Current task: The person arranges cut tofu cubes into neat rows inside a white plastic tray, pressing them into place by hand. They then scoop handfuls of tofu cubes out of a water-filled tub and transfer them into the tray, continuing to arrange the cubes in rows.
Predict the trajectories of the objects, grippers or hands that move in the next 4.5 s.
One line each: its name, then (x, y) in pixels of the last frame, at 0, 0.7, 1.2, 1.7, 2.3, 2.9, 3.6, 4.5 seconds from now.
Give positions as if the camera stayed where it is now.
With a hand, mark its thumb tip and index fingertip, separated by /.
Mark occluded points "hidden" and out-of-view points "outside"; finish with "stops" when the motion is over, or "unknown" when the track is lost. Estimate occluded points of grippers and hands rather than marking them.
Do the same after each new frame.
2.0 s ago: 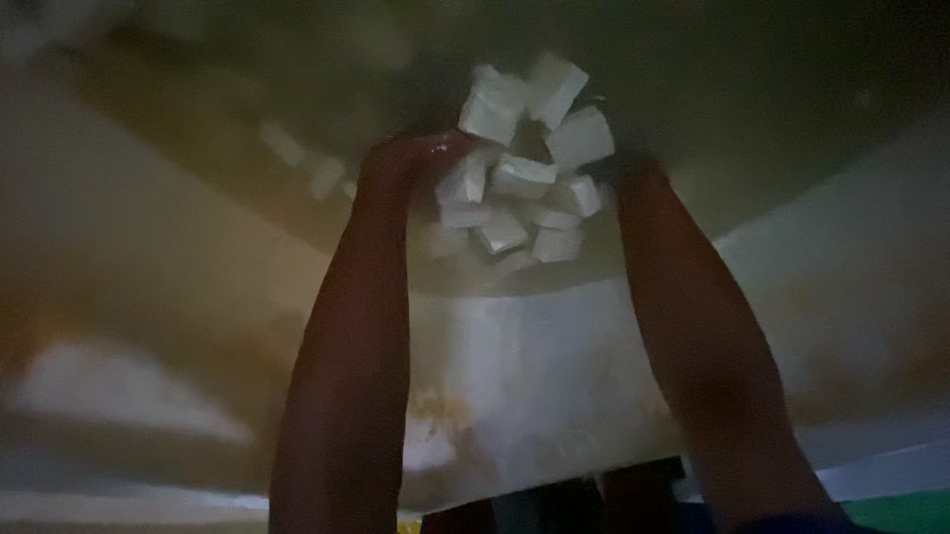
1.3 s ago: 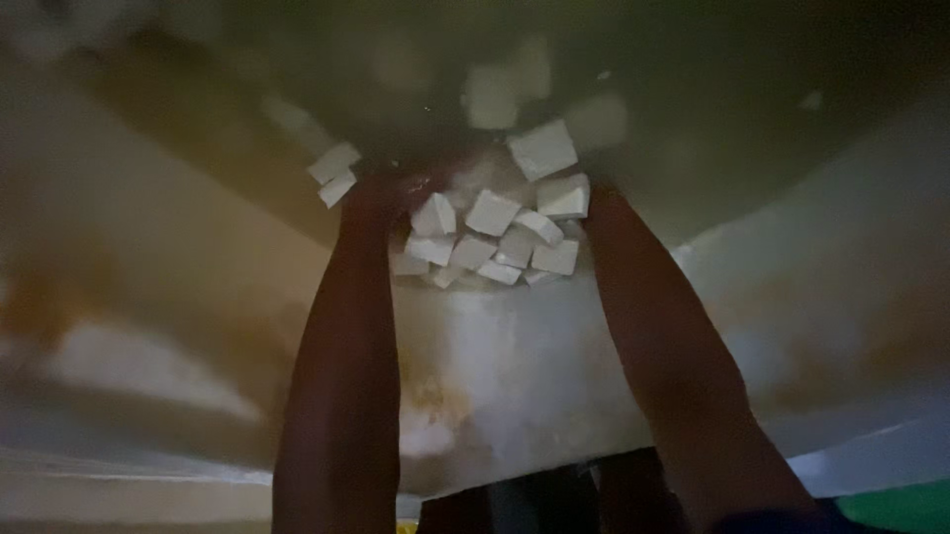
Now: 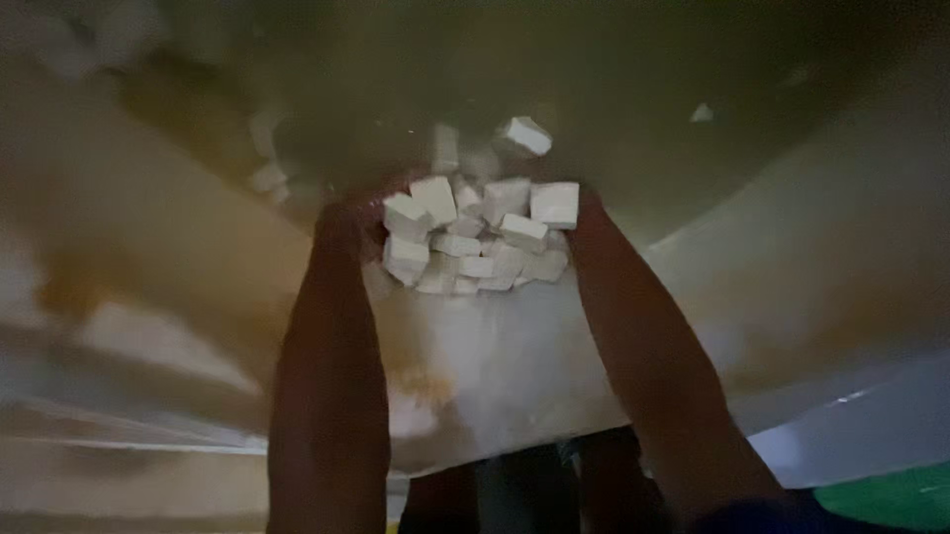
large handful of tofu cubes: (475, 234) (477, 224) (494, 204) (515, 199) (726, 428) (727, 432) outside outside
left hand: (435, 181)/(430, 206) (438, 181)/(436, 207) (450, 168)/(453, 196) (438, 132)/(471, 157) (592, 320)/(613, 336) (686, 363)/(637, 339) (482, 288)/(489, 281) (270, 100)/(199, 104)
right hand: (484, 141)/(479, 130) (498, 115)/(492, 105) (519, 99)/(510, 89) (529, 129)/(515, 120) (726, 329)/(697, 303) (705, 377)/(675, 354) (774, 379)/(765, 334) (589, 57)/(585, 59)

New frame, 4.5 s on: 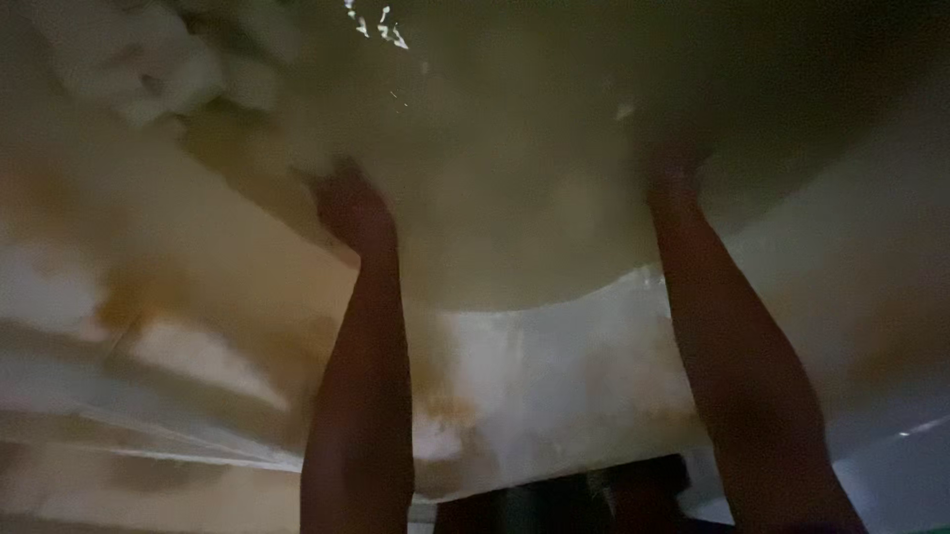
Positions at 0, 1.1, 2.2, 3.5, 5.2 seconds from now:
handful of tofu cubes: hidden (511, 202) (501, 204) outside hidden
left hand: (343, 141)/(280, 148) (408, 147)/(384, 148) (476, 116)/(476, 128) outside (330, 89)/(320, 74)
right hand: (652, 86)/(646, 88) (572, 106)/(561, 113) (533, 114)/(505, 123) outside unknown

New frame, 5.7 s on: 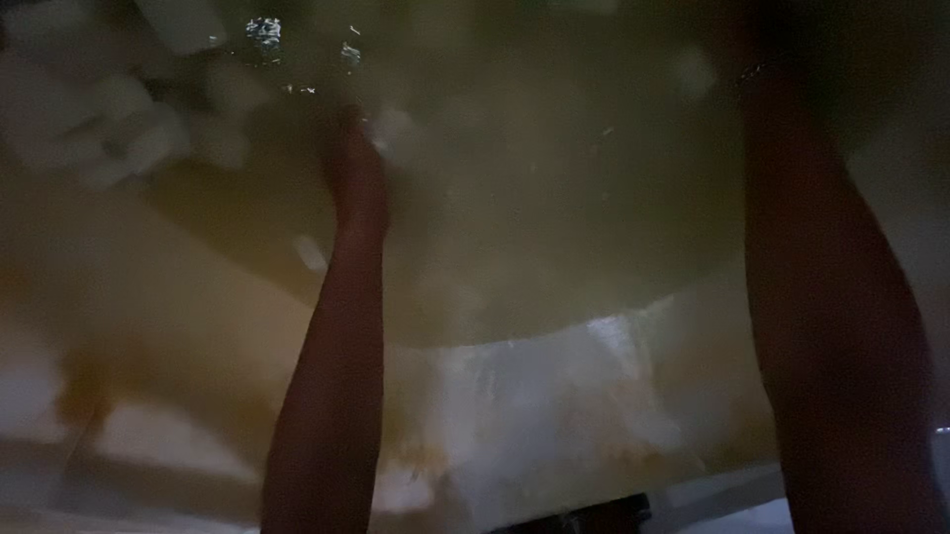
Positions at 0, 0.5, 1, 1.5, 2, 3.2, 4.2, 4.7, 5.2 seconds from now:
handful of tofu cubes: hidden hidden (482, 134) (487, 123) (518, 199) outside outside stops
left hand: (347, 93)/(360, 102) (362, 89)/(373, 100) (380, 48)/(395, 64) (389, 37)/(416, 49) (429, 153)/(457, 131) outside outside/(909, 287) outside outside

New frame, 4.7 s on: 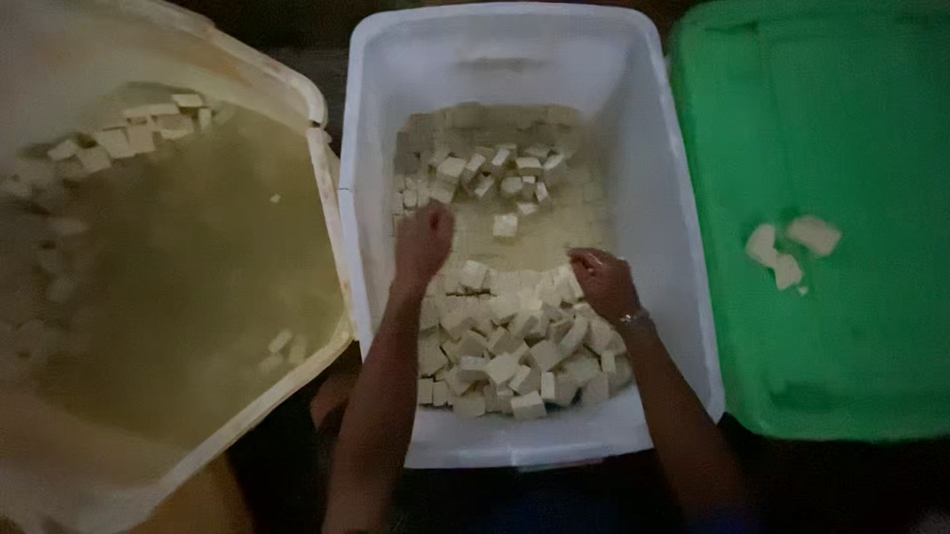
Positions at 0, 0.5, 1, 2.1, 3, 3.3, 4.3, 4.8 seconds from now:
small stack of tofu cubes: (447, 177) (447, 177) (447, 177) (435, 173) (430, 186) (420, 193) (442, 182) (440, 186)
left hand: (448, 196)/(444, 206) (389, 171)/(396, 185) (387, 183)/(395, 200) (355, 192)/(371, 208) (352, 186)/(367, 203) (352, 187)/(367, 201) stops
right hand: (568, 261)/(566, 250) (461, 291)/(465, 272) (492, 247)/(488, 218) (436, 194)/(435, 164) (438, 210)/(428, 189) (422, 205)/(418, 178) (435, 198)/(443, 169) (432, 210)/(442, 169)

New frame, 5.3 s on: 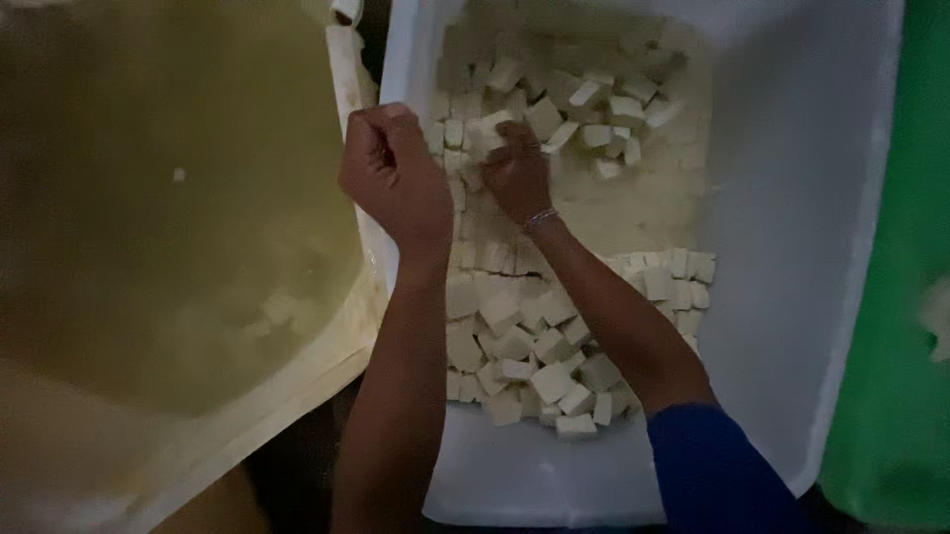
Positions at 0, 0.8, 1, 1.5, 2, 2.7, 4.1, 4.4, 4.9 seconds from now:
small stack of tofu cubes: (490, 133) (464, 142) (469, 171) (448, 248) (433, 262) hidden hidden hidden hidden
white tofu cube: hidden hidden hidden hidden hidden hidden (675, 70) (617, 89) (634, 76)
left hand: (391, 107)/(412, 134) (390, 107)/(409, 129) (387, 107)/(409, 134) (380, 107)/(401, 129) (374, 109)/(397, 125) (388, 108)/(406, 128) (426, 120)/(430, 128) (422, 124)/(424, 129) (417, 117)/(419, 127)
right hand: (469, 160)/(488, 115) (456, 169)/(475, 118) (461, 203)/(483, 148) (456, 278)/(429, 249) (438, 273)/(410, 248) (556, 167)/(568, 172) (648, 78)/(683, 55) (597, 116)/(618, 70) (615, 104)/(646, 46)

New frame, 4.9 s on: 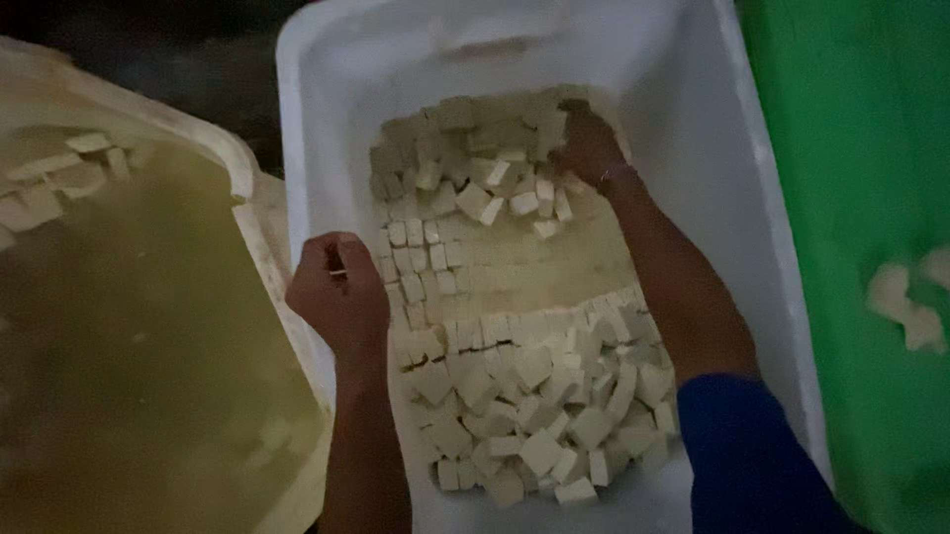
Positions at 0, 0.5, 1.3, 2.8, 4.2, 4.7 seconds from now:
white tofu cube: (554, 131) (628, 253) (615, 268) hidden hidden hidden
white tofu cube: hidden hidden hidden hidden (406, 160) (473, 188)
left hand: (341, 234)/(349, 239) (337, 221)/(346, 226) (346, 212)/(352, 214) (344, 230)/(349, 232) (354, 215)/(356, 215) (345, 218)/(349, 218)
right hand: (544, 158)/(556, 103) (643, 263)/(614, 243) (620, 278)/(609, 258) (537, 182)/(552, 145) (424, 191)/(393, 155) (496, 224)/(478, 189)

